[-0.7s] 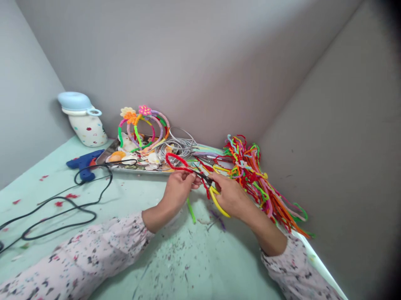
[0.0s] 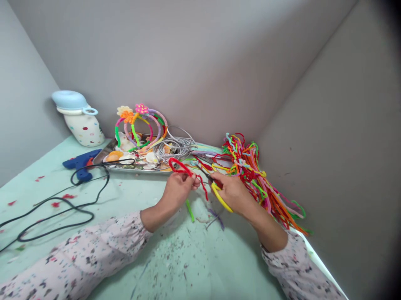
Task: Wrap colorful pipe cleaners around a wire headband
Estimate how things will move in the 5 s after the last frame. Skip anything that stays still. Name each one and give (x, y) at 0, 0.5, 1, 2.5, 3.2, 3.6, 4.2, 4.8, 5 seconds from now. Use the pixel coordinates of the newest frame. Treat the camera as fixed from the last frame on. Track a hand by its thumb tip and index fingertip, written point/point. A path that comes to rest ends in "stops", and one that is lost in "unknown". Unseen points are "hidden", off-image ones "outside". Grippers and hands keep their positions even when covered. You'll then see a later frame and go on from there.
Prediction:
yellow-handled scissors: (214, 185) (225, 177) (228, 182) stops
left hand: (198, 175)/(197, 178) (198, 175)/(195, 173) (198, 174)/(197, 172) (199, 177)/(197, 182) (200, 178)/(199, 185) (201, 180)/(200, 184) (199, 179)/(198, 181) (201, 183)/(201, 180) (200, 184)/(199, 179)
right hand: (214, 185)/(208, 179) (226, 181)/(224, 168) (222, 174)/(218, 173) (203, 185)/(203, 192) (203, 186)/(203, 188) (202, 187)/(205, 189) (203, 186)/(204, 187) (205, 186)/(205, 188) (206, 187)/(205, 188)

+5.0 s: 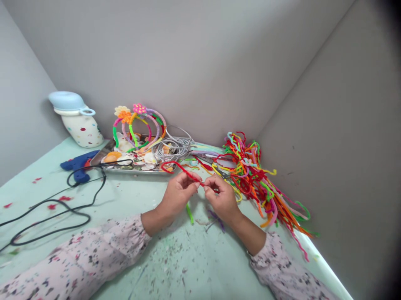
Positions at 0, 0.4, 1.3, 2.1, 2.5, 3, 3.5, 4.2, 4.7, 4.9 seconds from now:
red pipe cleaner: (184, 170) (189, 166) (186, 170) (186, 167) (187, 164) (188, 164) (189, 165) (191, 164) (187, 167) (186, 166)
yellow-handled scissors: (229, 182) (229, 182) (226, 179) (243, 173) (232, 181) (218, 184) (217, 185) (218, 183) (216, 186) (215, 185)
left hand: (200, 184)/(199, 179) (201, 185)/(200, 181) (200, 176)/(194, 173) (196, 169)/(196, 169) (198, 169)/(199, 169) (199, 171)/(197, 171) (200, 173)/(197, 171) (200, 172)/(198, 171) (202, 180)/(200, 173) (201, 179)/(200, 173)
right hand: (206, 188)/(205, 189) (205, 186)/(203, 189) (233, 186)/(228, 176) (237, 168)/(230, 171) (222, 185)/(221, 170) (222, 190)/(212, 173) stops

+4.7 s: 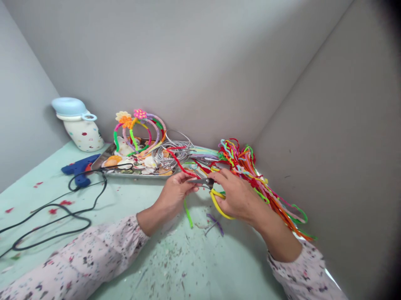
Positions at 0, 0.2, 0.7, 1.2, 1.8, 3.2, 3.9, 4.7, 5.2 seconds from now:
right hand: (218, 193)/(209, 177) (217, 193)/(209, 177) (217, 194)/(209, 177) (217, 194)/(209, 177) (211, 193)/(207, 178) (209, 191)/(206, 182) (211, 190)/(207, 183) (207, 190)/(207, 177) (206, 192)/(206, 179)

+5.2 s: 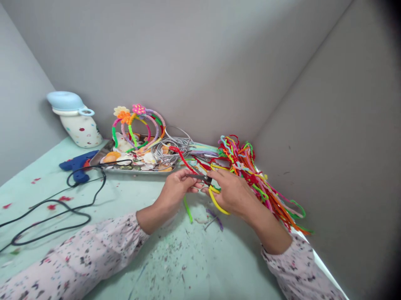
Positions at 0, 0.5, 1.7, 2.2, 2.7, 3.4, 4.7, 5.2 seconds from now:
red pipe cleaner: (187, 165) (186, 164) (186, 165) (188, 165) (187, 165) (193, 170) (212, 181) (203, 172)
yellow-handled scissors: (210, 185) (210, 185) (210, 186) (211, 186) (211, 186) (218, 184) (229, 168) (225, 172)
left hand: (199, 179)/(200, 175) (199, 180)/(201, 177) (200, 182)/(203, 177) (201, 182)/(204, 179) (201, 179)/(201, 180) (204, 178)/(204, 177) (208, 187)/(211, 189) (203, 180)/(202, 181)
right hand: (207, 189)/(206, 176) (207, 189)/(206, 178) (206, 190)/(207, 179) (206, 189)/(207, 182) (206, 188)/(207, 182) (207, 192)/(204, 181) (218, 174)/(218, 167) (214, 174)/(216, 164)

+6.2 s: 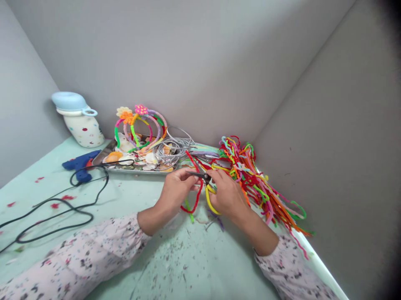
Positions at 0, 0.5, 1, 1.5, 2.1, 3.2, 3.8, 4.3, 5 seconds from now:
red pipe cleaner: (199, 192) (200, 196) (200, 198) (200, 200) (200, 201) stops
left hand: (200, 178)/(201, 173) (199, 179)/(198, 176) (198, 181)/(199, 178) (197, 182)/(199, 179) (196, 183)/(199, 180) stops
right hand: (213, 189)/(205, 174) (210, 190)/(204, 176) (210, 191)/(204, 176) (210, 192)/(203, 179) (209, 192)/(204, 181) (212, 194)/(203, 183) stops

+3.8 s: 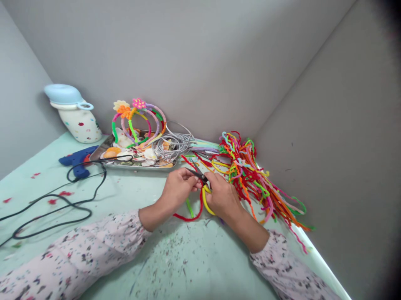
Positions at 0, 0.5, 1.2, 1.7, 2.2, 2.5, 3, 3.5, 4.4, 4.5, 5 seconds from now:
red pipe cleaner: (201, 200) (203, 200) (201, 199) (203, 199) (200, 196) (194, 195) (194, 196) (197, 195) (211, 181) (212, 181) (216, 182)
yellow-handled scissors: (206, 184) (206, 184) (206, 185) (219, 171) (228, 171) (229, 173) (233, 173) stops
left hand: (199, 179)/(198, 178) (199, 178)/(198, 177) (199, 180)/(199, 178) (202, 179)/(199, 180) (202, 182)/(202, 183) (202, 184)/(203, 182) (207, 185)/(205, 190) (209, 188)/(208, 191) (208, 183)/(209, 185) (209, 182)/(211, 185) (210, 187)/(209, 194)
right hand: (212, 190)/(205, 180) (212, 190)/(203, 181) (211, 189)/(204, 181) (218, 174)/(223, 162) (231, 175)/(231, 163) (234, 177)/(231, 173) (213, 168)/(206, 175) (217, 172)/(213, 176) (237, 163)/(234, 168) (240, 162)/(236, 166) (245, 159)/(243, 164)

